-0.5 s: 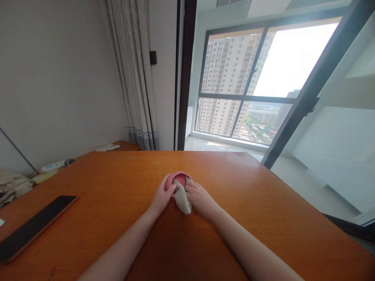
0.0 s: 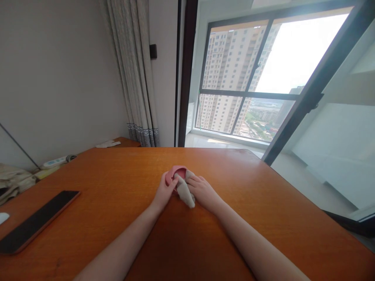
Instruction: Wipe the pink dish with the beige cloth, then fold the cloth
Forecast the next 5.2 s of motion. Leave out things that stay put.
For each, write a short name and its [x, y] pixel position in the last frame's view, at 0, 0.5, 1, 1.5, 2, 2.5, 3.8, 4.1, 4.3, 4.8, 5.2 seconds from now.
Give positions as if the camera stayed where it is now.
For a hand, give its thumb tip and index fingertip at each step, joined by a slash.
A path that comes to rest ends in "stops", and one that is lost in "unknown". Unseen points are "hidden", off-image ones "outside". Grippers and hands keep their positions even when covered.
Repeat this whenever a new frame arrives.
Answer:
beige cloth: [185, 191] [183, 191] [181, 191] [181, 190] [183, 191] [189, 179] [185, 190] [183, 189] [188, 190] [192, 186] [186, 189]
left hand: [178, 177]/[175, 174] [181, 179]/[175, 172] [180, 179]/[176, 173] [180, 178]/[176, 172] [179, 178]/[175, 171] [175, 176]/[176, 173] [173, 171]/[177, 171] stops
right hand: [186, 192]/[183, 189] [184, 192]/[182, 189] [183, 193]/[181, 191] [183, 193]/[180, 189] [185, 193]/[184, 194] [195, 187]/[188, 175] [187, 190]/[183, 189] [185, 187]/[181, 185] [191, 189]/[187, 189] [191, 187]/[190, 189] [186, 189]/[187, 191]

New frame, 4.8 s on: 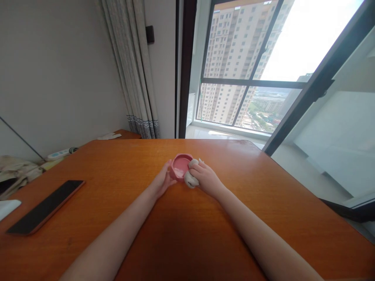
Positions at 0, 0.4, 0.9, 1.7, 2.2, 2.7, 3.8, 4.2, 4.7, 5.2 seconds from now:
pink dish: [180, 166] [182, 163] [178, 165] [177, 169] [178, 168] [175, 168] [181, 168] [185, 174] stops
beige cloth: [191, 176] [186, 178] [183, 176] [186, 177] [186, 178] [192, 172] [201, 167] [200, 164] stops
right hand: [190, 176]/[189, 178] [185, 178]/[186, 180] [184, 178]/[182, 176] [185, 179]/[182, 179] [186, 180]/[182, 179] [183, 176]/[177, 176] [192, 168]/[187, 168] [194, 165]/[191, 161] stops

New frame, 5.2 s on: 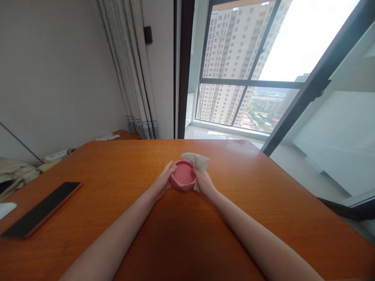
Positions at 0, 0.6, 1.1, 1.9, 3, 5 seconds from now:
beige cloth: [198, 164] [197, 167] [197, 167] [196, 169] [193, 174] [191, 189]
left hand: [176, 167]/[175, 161] [175, 168]/[177, 165] [177, 169]/[171, 160] [170, 166]/[170, 165] [167, 165]/[170, 164] [189, 196]/[190, 200]

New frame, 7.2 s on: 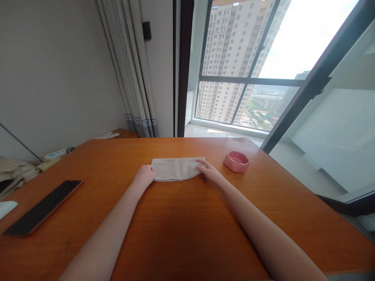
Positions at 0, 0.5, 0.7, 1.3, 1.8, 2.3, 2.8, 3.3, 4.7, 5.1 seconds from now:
beige cloth: [178, 169] [183, 169] [182, 170] [183, 170] [183, 183] [184, 176] [174, 173] [180, 175] [259, 195] [259, 195]
left hand: [157, 170]/[153, 176] [164, 171]/[163, 173] [162, 174]/[160, 177] [165, 174]/[171, 161] [178, 179]/[179, 171] [163, 172]/[159, 173] [157, 164]/[158, 156] [189, 189]/[201, 174] [182, 182]/[179, 182] [185, 189]/[190, 185]
right hand: [197, 167]/[195, 162] [205, 172]/[206, 165] [206, 171]/[207, 170] [199, 170]/[196, 165] [188, 177]/[189, 169] [197, 169]/[205, 162] [190, 176]/[186, 171] [197, 172]/[193, 164] [197, 180]/[190, 173] [184, 184]/[173, 178]

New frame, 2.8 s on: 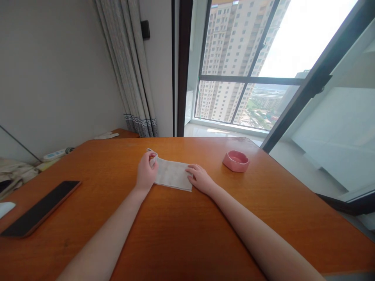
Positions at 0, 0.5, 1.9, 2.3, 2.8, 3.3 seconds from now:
beige cloth: [172, 173] [178, 175] [259, 195] stops
left hand: [156, 164]/[156, 156] [188, 189]/[200, 175] [181, 182]/[178, 183] [184, 189]/[189, 185] [187, 186]/[184, 188] [189, 185]/[184, 190]
right hand: [189, 177]/[185, 171] [196, 172]/[192, 164] [196, 180]/[189, 173] [183, 185]/[172, 178] [202, 166]/[198, 156] [226, 163]/[231, 165]

